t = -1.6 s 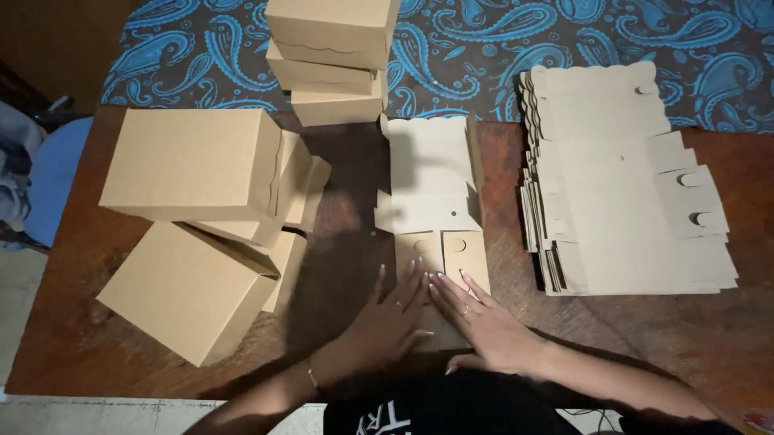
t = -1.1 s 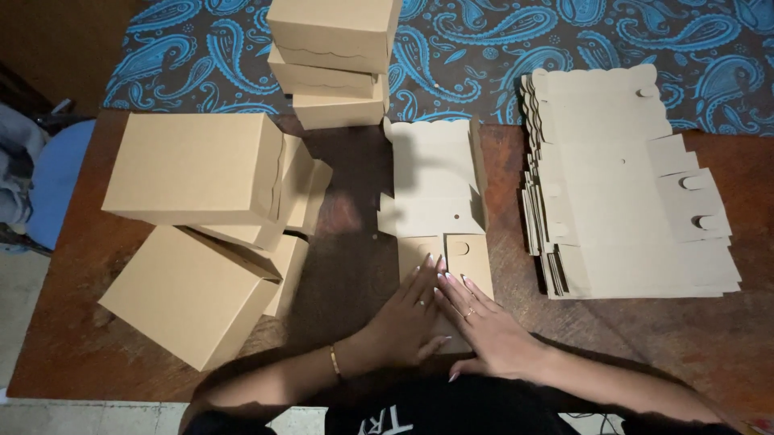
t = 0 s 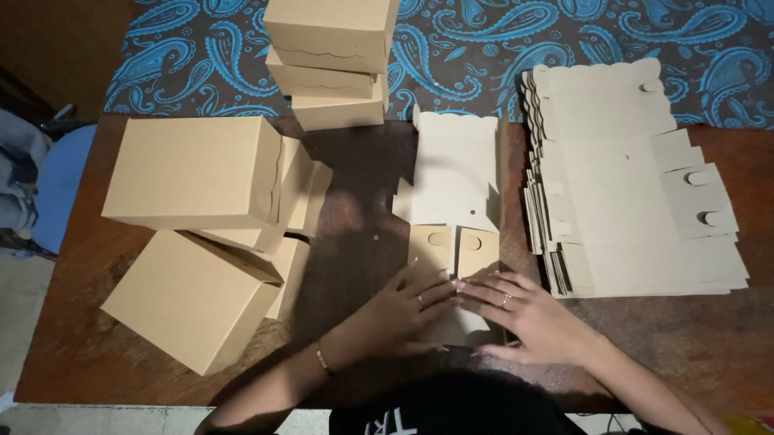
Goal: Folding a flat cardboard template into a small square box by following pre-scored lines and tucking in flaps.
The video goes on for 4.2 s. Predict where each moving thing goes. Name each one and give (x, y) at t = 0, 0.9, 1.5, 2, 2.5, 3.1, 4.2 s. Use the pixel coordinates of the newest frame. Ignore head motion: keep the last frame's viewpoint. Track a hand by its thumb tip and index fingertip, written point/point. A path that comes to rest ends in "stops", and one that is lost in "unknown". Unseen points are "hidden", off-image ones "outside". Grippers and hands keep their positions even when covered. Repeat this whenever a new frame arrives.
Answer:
cardboard box template: (456, 227) (439, 225) (443, 214) (445, 210) (447, 209) (439, 213) (439, 216)
left hand: (444, 350)/(457, 297) (395, 285)/(381, 245) (422, 330)/(412, 255) (408, 324)/(397, 259) (406, 302)/(391, 254) (412, 276)/(414, 238) (454, 359)/(454, 282)
right hand: (475, 356)/(458, 300) (484, 345)/(476, 318) (472, 344)/(459, 276) (479, 339)/(494, 275) (504, 283)/(499, 276) (499, 282)/(484, 253) (460, 330)/(463, 257)

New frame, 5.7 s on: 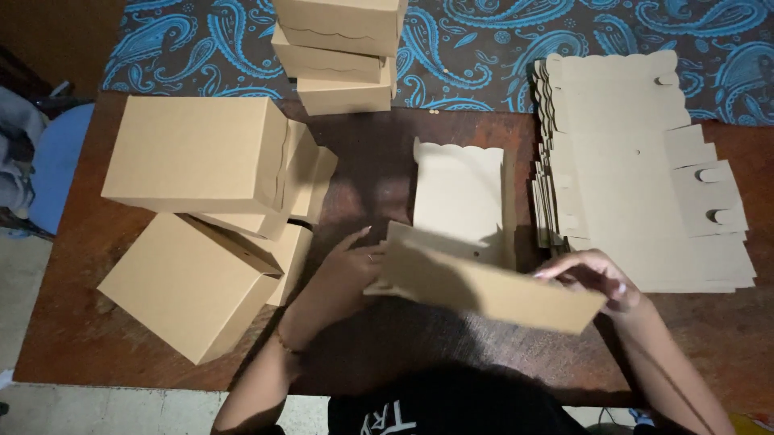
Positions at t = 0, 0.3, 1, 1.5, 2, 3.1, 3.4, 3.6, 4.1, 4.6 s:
cardboard box template: (462, 254) (462, 218) (440, 216) (440, 213) (439, 214) (444, 198) (440, 221) (433, 231) (447, 242) (448, 250)
left hand: (384, 284)/(400, 272) (392, 254)/(390, 246) (398, 247)/(365, 228) (404, 252)/(375, 198) (444, 319)/(440, 262) (327, 209)/(342, 186) (326, 218)/(364, 248) (386, 237)/(381, 253) (404, 193)/(372, 160) (405, 199)/(396, 211)
right hand: (611, 284)/(548, 264) (576, 296)/(546, 255) (498, 263)/(537, 212) (460, 311)/(460, 257) (459, 318)/(461, 259) (596, 223)/(563, 201) (628, 214)/(571, 259) (567, 222)/(533, 251) (480, 184)/(497, 183) (520, 218)/(523, 225)

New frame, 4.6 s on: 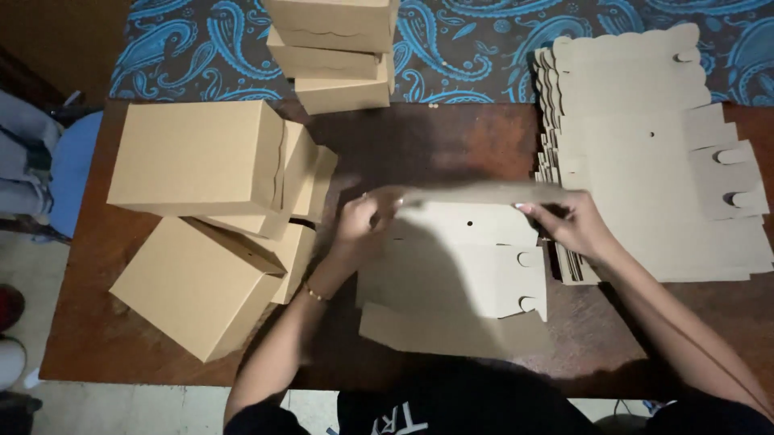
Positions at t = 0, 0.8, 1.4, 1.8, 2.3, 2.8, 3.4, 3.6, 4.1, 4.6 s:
cardboard box template: (452, 245) (456, 301) (453, 306) (444, 308) (443, 303) (451, 280) (456, 296) (455, 294) (453, 302) (450, 307)
left hand: (408, 195)/(400, 207) (401, 284)/(427, 251) (400, 287)/(422, 251) (395, 271)/(410, 243) (406, 282)/(422, 275) (411, 277)/(421, 258) (415, 288)/(427, 291) (405, 292)/(419, 291) (420, 280)/(428, 271) (448, 296)/(452, 293)
right hand: (526, 211)/(528, 219) (525, 287)/(499, 256) (514, 288)/(487, 255) (547, 290)/(547, 262) (547, 281)/(506, 282) (488, 296)/(477, 256) (486, 281)/(483, 259) (497, 272)/(489, 264) (519, 288)/(505, 281) (496, 302)/(477, 289)

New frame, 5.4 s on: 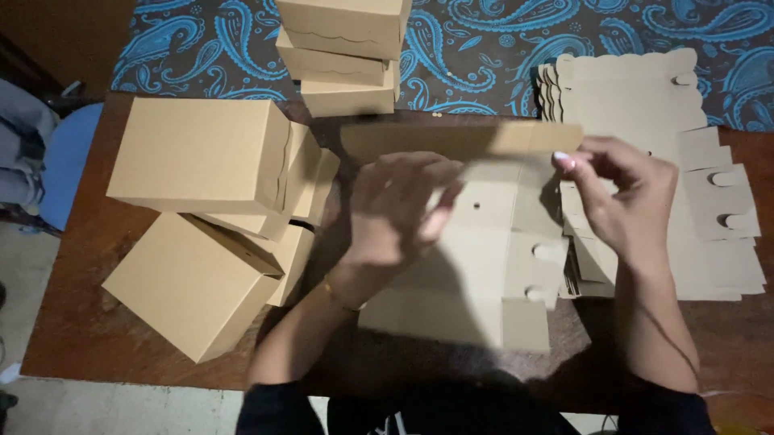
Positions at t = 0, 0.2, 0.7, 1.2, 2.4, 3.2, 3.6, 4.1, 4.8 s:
cardboard box template: (460, 225) (455, 196) (450, 205) (448, 201) (436, 201) (443, 193) (434, 187) (429, 183) (437, 202)
left hand: (458, 181)/(457, 170) (512, 190)/(522, 172) (489, 144)/(493, 142) (499, 161)/(484, 142) (509, 178)/(513, 160) (513, 179)/(524, 153) (492, 152)/(500, 146) (501, 167)/(502, 162) (520, 190)/(515, 174)
right hand: (560, 159)/(562, 153) (562, 138)/(569, 128) (546, 163)/(544, 148) (552, 148)/(548, 143) (528, 163)/(541, 172) (532, 157)/(544, 164) (531, 166)/(539, 164) (535, 180)/(537, 175) (541, 200)/(572, 186)

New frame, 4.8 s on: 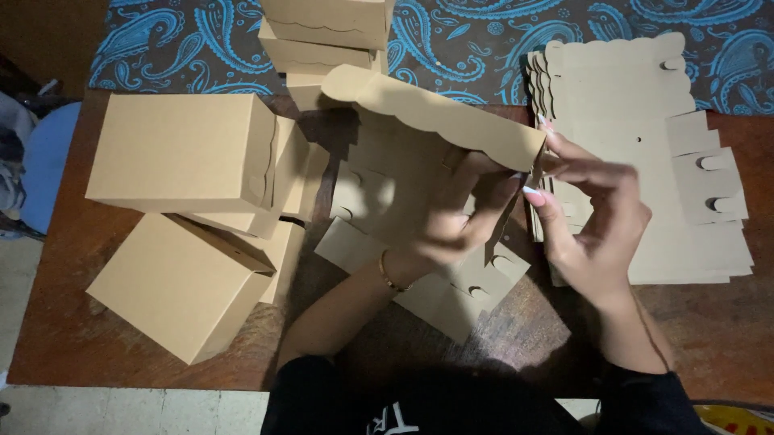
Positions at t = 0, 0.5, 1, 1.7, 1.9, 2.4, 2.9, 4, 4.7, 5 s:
cardboard box template: (429, 193) (433, 194) (440, 202) (436, 202) (436, 202) (502, 191) (446, 172) (477, 187) stops
left hand: (513, 179)/(508, 162) (510, 184)/(517, 161) (526, 193)/(527, 162) (529, 179)/(510, 178) (522, 192)/(523, 189) (474, 133)/(417, 47) (452, 120)/(456, 89) (411, 188)/(494, 149) (482, 168)/(499, 141) (478, 148)/(472, 151)
right hand: (534, 188)/(564, 174) (529, 188)/(542, 154) (539, 171)/(534, 144) (572, 159)/(543, 117) (517, 168)/(532, 112) (668, 109)/(632, 97) (604, 193)/(579, 197) (548, 187)/(568, 191) (526, 155)/(522, 162) (510, 157)/(517, 152)

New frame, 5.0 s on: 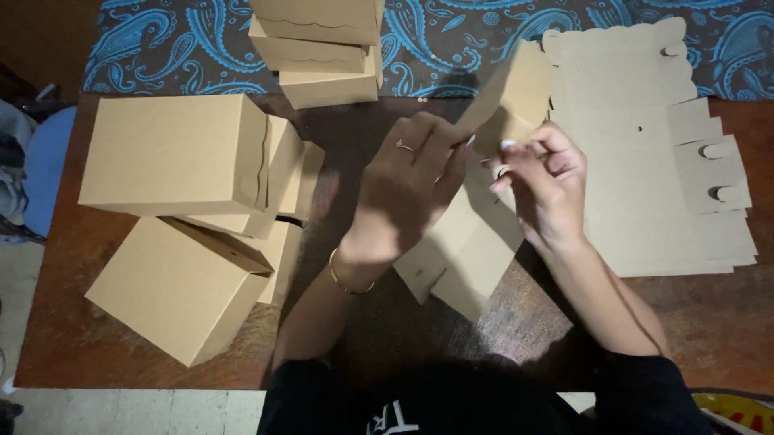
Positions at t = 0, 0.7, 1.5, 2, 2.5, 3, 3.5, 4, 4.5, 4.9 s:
cardboard box template: (474, 181) (474, 194) (474, 195) (459, 194) (459, 198) (458, 200) (459, 206) (458, 203) (443, 186) (436, 161)
left hand: (470, 143)/(463, 147) (493, 163)/(492, 159) (494, 172)/(482, 180) (471, 141)/(454, 150) (472, 152)/(455, 169) (484, 153)/(457, 162) (489, 150)/(479, 101) (471, 151)/(479, 118) (413, 134)/(426, 78) (377, 103)/(385, 56)
right hand: (505, 151)/(512, 146) (509, 161)/(517, 157) (522, 156)/(518, 162) (497, 130)/(482, 124) (495, 152)/(483, 120) (496, 146)/(495, 121) (481, 154)/(469, 139) (473, 150)/(457, 120) (514, 129)/(501, 125) (500, 143)/(503, 101)

